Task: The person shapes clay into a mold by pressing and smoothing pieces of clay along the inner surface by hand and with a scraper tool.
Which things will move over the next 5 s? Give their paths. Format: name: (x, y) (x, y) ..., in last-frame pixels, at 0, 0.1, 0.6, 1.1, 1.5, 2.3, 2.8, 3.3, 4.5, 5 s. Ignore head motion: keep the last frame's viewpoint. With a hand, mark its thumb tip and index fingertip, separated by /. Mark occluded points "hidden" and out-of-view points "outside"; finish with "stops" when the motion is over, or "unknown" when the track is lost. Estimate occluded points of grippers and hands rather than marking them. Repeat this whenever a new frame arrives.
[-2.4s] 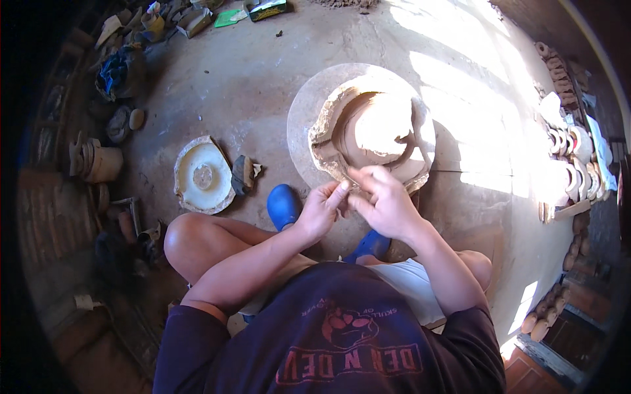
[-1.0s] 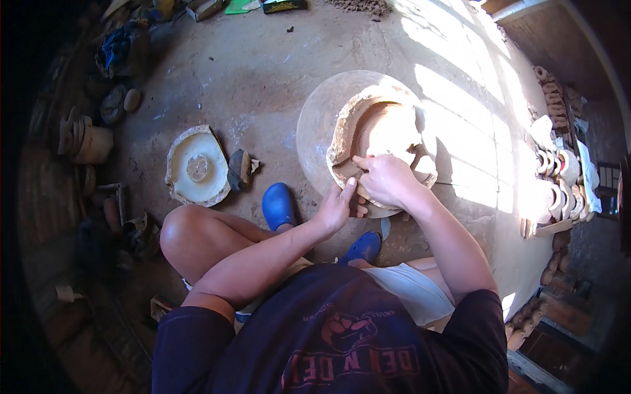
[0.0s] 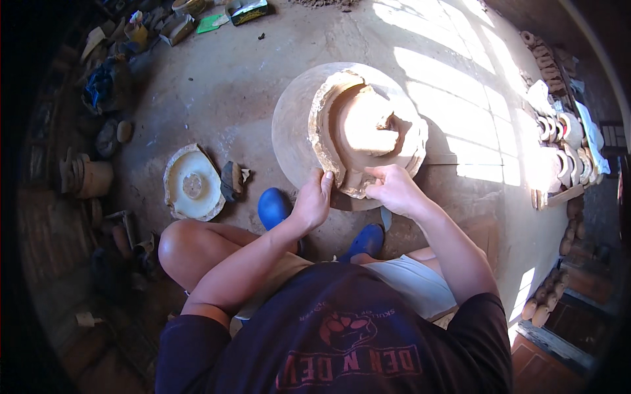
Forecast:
clay-lined plaster mold: (367, 133) (369, 134) (367, 131) (369, 133) (371, 136) (370, 134) (369, 133) (371, 133) (358, 137) (353, 136)
left hand: (330, 173)/(328, 182) (334, 176)/(331, 184) (353, 185)/(348, 195) (348, 166)/(341, 166) (349, 167)/(344, 169) (351, 171)/(346, 170) (354, 172)/(348, 171) (327, 155)/(325, 155) (289, 151)/(284, 149) (295, 146)/(291, 142)
right hand: (373, 192)/(372, 170) (369, 191)/(369, 169) (366, 192)/(370, 168) (382, 204)/(379, 172) (386, 205)/(385, 170) (392, 219)/(390, 179) (377, 199)/(376, 166) (389, 186)/(372, 168) (431, 181)/(434, 182) (382, 213)/(387, 210)

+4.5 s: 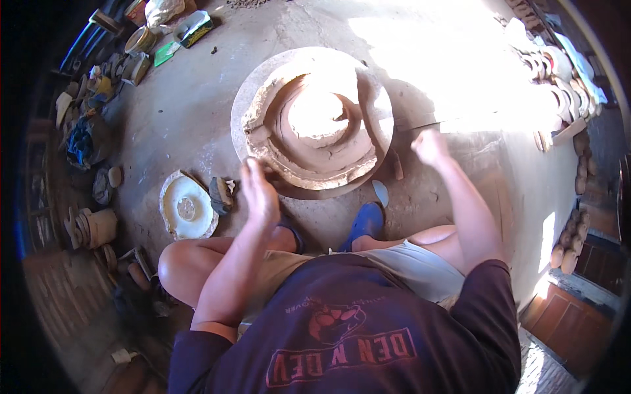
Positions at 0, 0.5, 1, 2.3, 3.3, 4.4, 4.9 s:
round turntable: (313, 123) (307, 121) (302, 125) (289, 133) (294, 131) (303, 130) (299, 128)
light blue scraper: (381, 192) (376, 189) (433, 129) (254, 119) (276, 146) (342, 148) (365, 167)
left hand: (252, 154)/(251, 153) (256, 148)/(255, 144) (252, 142)/(257, 137) (261, 154)/(260, 139) (253, 150)/(259, 130) (265, 141)/(247, 128) (258, 149)/(259, 152)
right hand: (417, 144)/(421, 145) (379, 189)/(384, 184) (431, 114)/(428, 108) (267, 112)/(261, 105) (282, 142)/(273, 139) (342, 161)/(329, 148) (350, 173)/(351, 162)

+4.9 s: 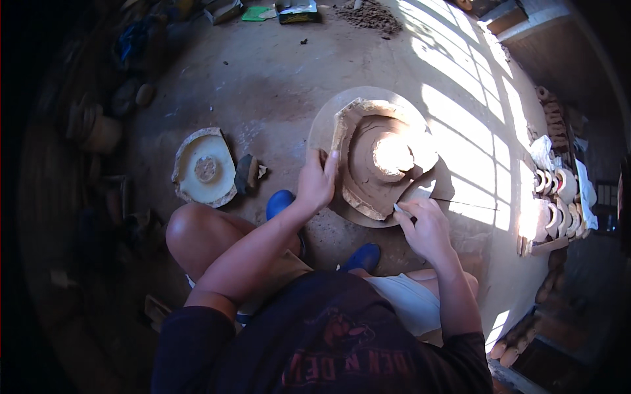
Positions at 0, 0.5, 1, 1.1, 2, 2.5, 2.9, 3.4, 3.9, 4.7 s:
light blue scraper: (401, 211) (388, 251) stops
lump of brown clay: hidden hidden hidden hidden (299, 143) (309, 147) (303, 140) (344, 183) (364, 220) (363, 213)
left hand: (332, 155)/(326, 158) (336, 156)/(329, 151) (330, 134)/(324, 136) (333, 129)/(326, 130) (322, 138)/(317, 146) (329, 146)/(310, 146) (324, 140)/(306, 141) (359, 179)/(344, 180) (377, 215)/(367, 201) (365, 197)/(359, 183)
right hand: (402, 211)/(403, 203) (345, 165)/(351, 157) (389, 221)/(377, 192) (397, 212)/(389, 189) (355, 177)/(351, 148) (376, 218)/(364, 180) (396, 213)/(389, 179) (352, 216)/(371, 184) (367, 239)/(374, 217) (375, 217)/(378, 214)

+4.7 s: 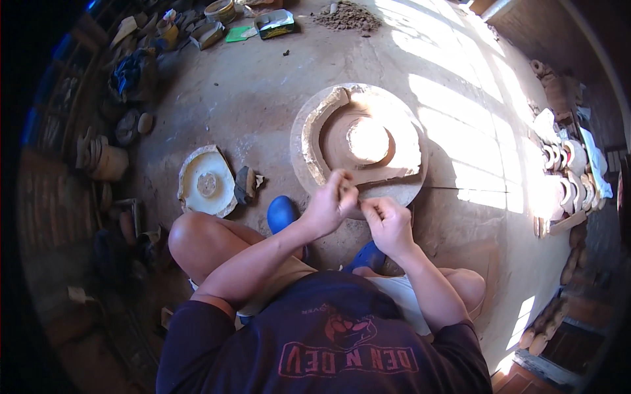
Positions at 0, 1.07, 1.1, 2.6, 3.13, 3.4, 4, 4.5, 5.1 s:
clay-lined plaster mold: (361, 138) (359, 138) (359, 137) (357, 137) (362, 139) (360, 138) (374, 142) (374, 142) (364, 138)
lump of brown clay: (353, 206) (296, 141) (296, 142) (305, 150) (307, 155) (303, 152) (371, 227) (358, 217) (296, 147)
left hand: (351, 189)/(345, 177) (312, 140)/(299, 136) (313, 141)/(301, 137) (318, 150)/(305, 148) (320, 153)/(307, 153) (318, 153)/(300, 149) (382, 206)/(375, 204) (370, 211)/(365, 217) (318, 146)/(299, 142)
right hand: (365, 209)/(368, 205) (387, 176)/(386, 170) (385, 176)/(385, 171) (362, 176)/(339, 151) (338, 178)/(342, 175) (365, 199)/(364, 182) (367, 240)/(378, 232) (372, 223)/(376, 219) (376, 180)/(379, 174)

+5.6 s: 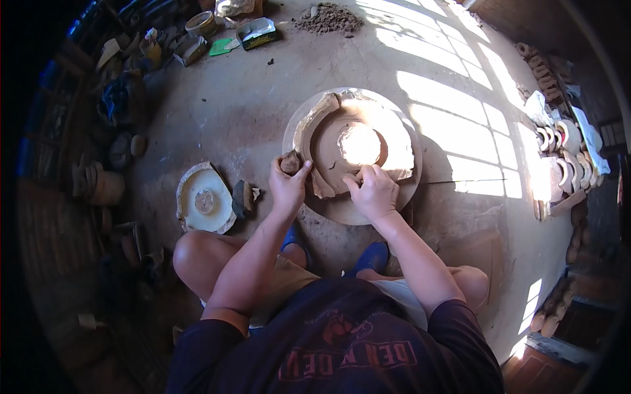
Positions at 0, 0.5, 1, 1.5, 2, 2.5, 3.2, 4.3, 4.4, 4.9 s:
clay-lined plaster mold: (353, 144) (353, 144) (350, 143) (349, 140) (350, 143) (354, 151) (361, 153) stops
light blue scraper: (393, 242) (393, 242) (393, 242) (393, 242) (393, 242) (393, 242) (392, 236) (410, 178) (405, 179) (403, 172)
lump of brown clay: (290, 164) (282, 141) (286, 144) (291, 159) (304, 183) (316, 202) (309, 187) (294, 147) (295, 146) (299, 156)
left hand: (309, 162)/(290, 157) (303, 142)/(289, 136) (305, 146)/(292, 139) (309, 160)/(295, 154) (324, 181)/(310, 176) (335, 197)/(328, 195) (326, 189)/(319, 184) (314, 150)/(305, 141) (315, 149)/(305, 140) (319, 158)/(308, 150)
right hand: (348, 180)/(360, 181) (369, 174)/(388, 127) (348, 180)/(353, 140) (337, 174)/(336, 149) (332, 166)/(338, 155) (380, 112)/(385, 105) (387, 247)/(397, 236) (406, 177)/(414, 183) (397, 175)/(407, 178) (395, 167)/(406, 174)

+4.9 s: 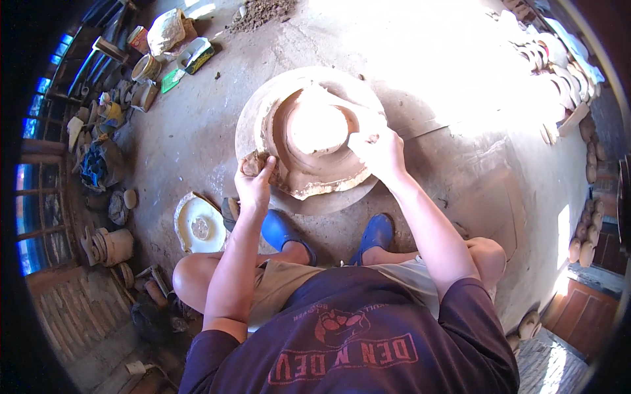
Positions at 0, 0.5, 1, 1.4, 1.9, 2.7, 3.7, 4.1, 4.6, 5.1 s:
clay-lined plaster mold: (317, 134) (312, 132) (310, 135) (310, 127) (307, 125) (301, 129) (301, 128) (303, 128) (299, 129) (303, 139)
round turntable: (312, 140) (307, 140) (301, 143) (300, 143) (299, 143) (305, 143) (303, 142) (304, 142) (299, 144) (295, 147)
light blue scraper: (359, 144) (352, 146) (350, 153) (336, 163) (334, 162) (364, 141) (406, 166) (391, 204) stops
lump of brown clay: (253, 164) (266, 174) (289, 185) (270, 173) (269, 179) (304, 182) (236, 144) (237, 140) (243, 157) (277, 194)
left hand: (273, 159)/(262, 154) (284, 170)/(276, 166) (305, 183)/(300, 181) (286, 164)/(277, 162) (288, 172)/(277, 169) (323, 179)/(311, 174) (253, 134)/(246, 135) (252, 130)/(244, 131) (256, 145)/(247, 147) (285, 182)/(277, 182)
right hand: (353, 139)/(369, 142) (347, 142)/(365, 144) (362, 140)/(377, 147) (338, 151)/(350, 155) (333, 145)/(342, 146) (363, 135)/(374, 131) (411, 148)/(412, 145) (332, 105)/(330, 95) (342, 121)/(339, 112) (349, 127)/(347, 121)

